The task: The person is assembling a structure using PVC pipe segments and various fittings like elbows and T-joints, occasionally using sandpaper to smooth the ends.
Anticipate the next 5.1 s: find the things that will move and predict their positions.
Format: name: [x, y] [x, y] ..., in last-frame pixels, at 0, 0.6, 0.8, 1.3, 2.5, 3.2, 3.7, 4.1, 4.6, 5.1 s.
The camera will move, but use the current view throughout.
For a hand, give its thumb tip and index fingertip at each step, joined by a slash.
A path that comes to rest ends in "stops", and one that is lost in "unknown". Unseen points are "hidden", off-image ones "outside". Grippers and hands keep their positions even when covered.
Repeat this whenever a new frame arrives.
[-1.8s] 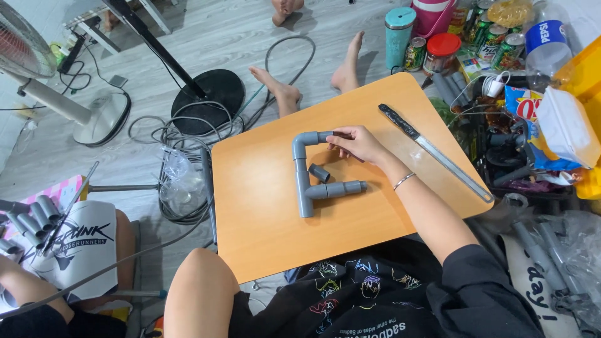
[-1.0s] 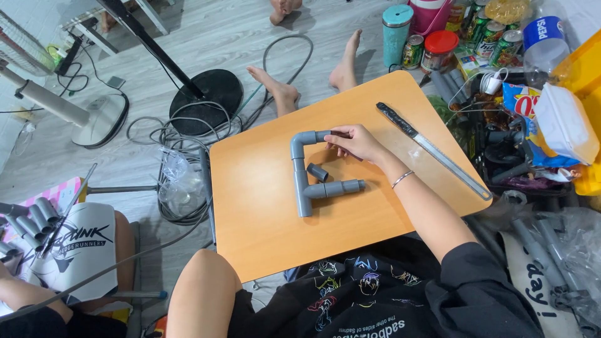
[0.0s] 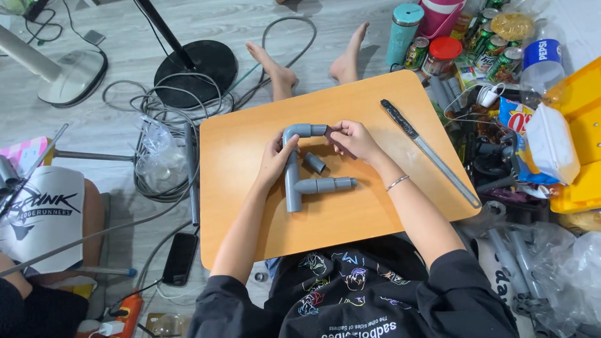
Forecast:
grey F-shaped PVC pipe assembly: [292, 168] [285, 174] [283, 173] [283, 174] [278, 171] [267, 167] [272, 170] stops
brown sandpaper roll: [339, 143] [331, 135] [330, 135] [331, 135] [326, 133] [314, 124] [317, 134] [320, 138] [319, 136] [321, 142]
left hand: [296, 137]/[295, 130] [289, 139]/[290, 133] [288, 138]/[291, 133] [285, 137]/[291, 137] [273, 130]/[281, 138] [259, 130]/[269, 135] [263, 127]/[279, 145] [272, 132]/[280, 136] stops
right hand: [332, 134]/[328, 133] [325, 140]/[324, 135] [326, 141]/[324, 134] [323, 141]/[320, 129] [326, 128]/[326, 122] [321, 131]/[318, 117] [314, 139]/[312, 124] [311, 141]/[311, 128] [313, 141]/[310, 132] [313, 140]/[314, 132]

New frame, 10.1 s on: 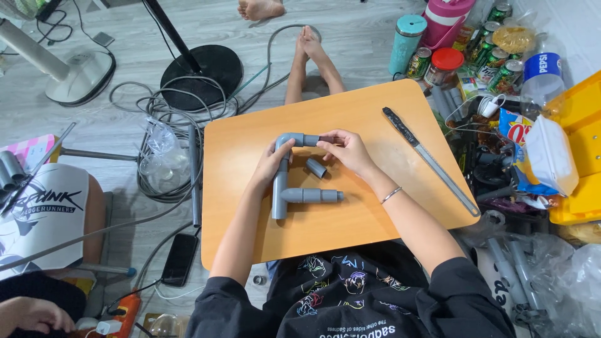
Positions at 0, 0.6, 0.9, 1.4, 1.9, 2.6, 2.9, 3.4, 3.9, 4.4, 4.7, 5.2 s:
brown sandpaper roll: [328, 140] [332, 125] [422, 107] [343, 114] [322, 139] [323, 150] [328, 148] [333, 136] [327, 141] [327, 147] stops
left hand: [292, 139]/[291, 144] [274, 131]/[281, 152] [279, 132]/[281, 156] [283, 135]/[285, 158] [283, 136]/[283, 158] [282, 133]/[283, 156] [284, 134]/[284, 153] [283, 133]/[283, 148] [287, 136]/[286, 149] [285, 136]/[287, 153] stops
right hand: [319, 144]/[319, 137] [348, 119]/[344, 130] [421, 109]/[405, 112] [356, 115]/[356, 121] [330, 150]/[334, 142] [329, 161]/[332, 151] [335, 159]/[337, 149] [341, 141]/[336, 132] [325, 144]/[324, 137] [321, 142]/[322, 135] stops

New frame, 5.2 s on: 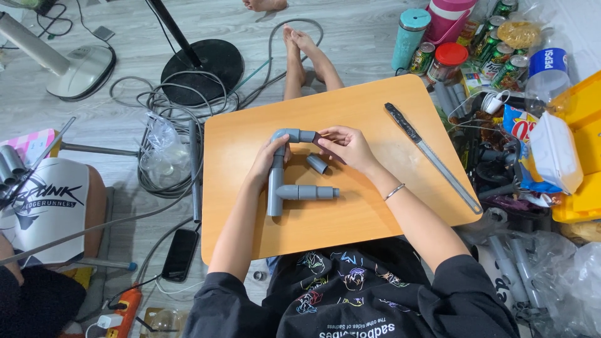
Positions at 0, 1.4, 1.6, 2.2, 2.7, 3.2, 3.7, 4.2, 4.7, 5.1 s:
brown sandpaper roll: [329, 146] [334, 152] [334, 152] [337, 153] [338, 154] [332, 150] [327, 142] [328, 145] [329, 148] [306, 126]
left hand: [286, 132]/[285, 152] [289, 134]/[287, 151] [290, 135]/[289, 149] [291, 138]/[292, 144] [293, 137]/[292, 148] [292, 135]/[291, 145] [291, 134]/[290, 146] [289, 135]/[287, 146] [294, 141]/[291, 153] [273, 128]/[271, 142]
right hand: [320, 142]/[319, 133] [323, 145]/[322, 137] [323, 145]/[321, 138] [325, 145]/[323, 140] [321, 145]/[321, 142] [320, 143]/[321, 135] [316, 152]/[320, 133] [318, 150]/[319, 135] [334, 125]/[327, 114] [309, 161]/[316, 133]

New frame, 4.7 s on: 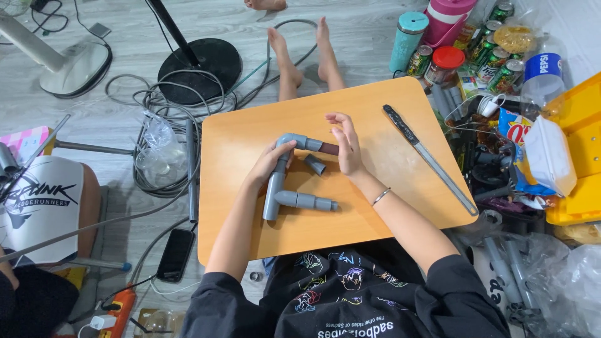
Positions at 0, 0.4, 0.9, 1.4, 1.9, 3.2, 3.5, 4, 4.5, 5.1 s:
grey F-shaped PVC pipe assembly: [276, 177] [269, 167] [273, 171] [270, 171] [270, 171] [267, 172] [270, 171] stops
brown sandpaper roll: [329, 148] [306, 126] [316, 137] [313, 136] [311, 135] [309, 136] [313, 135] [314, 137] [314, 140] [308, 133]
short grey PVC pipe piece: [315, 164] [315, 165] [331, 131] [329, 136] [326, 136] [324, 138] [328, 137] [327, 138] [326, 142] [320, 134]
left hand: [294, 141]/[291, 153] [273, 127]/[271, 142] [282, 134]/[283, 142] [279, 134]/[279, 142] [278, 134]/[278, 143] [271, 132]/[272, 158] [275, 131]/[275, 159] [286, 135]/[285, 152] [284, 136]/[284, 152] [278, 129]/[277, 155]
right hand: [334, 125]/[327, 114] [308, 161]/[316, 133] [330, 144]/[326, 126] [328, 147]/[322, 130] [326, 145]/[319, 130] [319, 149]/[319, 129] [321, 148]/[322, 128] [323, 150]/[321, 132] [320, 152]/[318, 134] [327, 126]/[327, 124]

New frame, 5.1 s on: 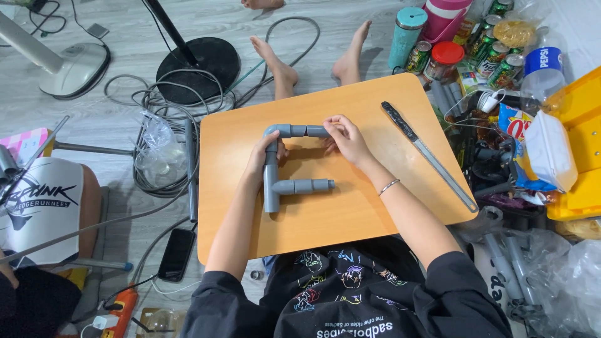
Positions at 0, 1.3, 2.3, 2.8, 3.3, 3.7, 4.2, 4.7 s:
brown sandpaper roll: [306, 131] [317, 134] [307, 122] [311, 124] [312, 127] [311, 127] [320, 138] [311, 133]
short grey PVC pipe piece: [318, 131] [335, 136] [330, 130] [333, 126] [335, 128] [335, 127] [336, 118] [328, 129]
right hand: [325, 123]/[326, 121] [317, 142]/[317, 129] [326, 141]/[331, 126] [329, 135]/[331, 121] [331, 136]/[332, 122] [331, 133]/[332, 120] [338, 123]/[333, 111] [335, 131]/[326, 121]

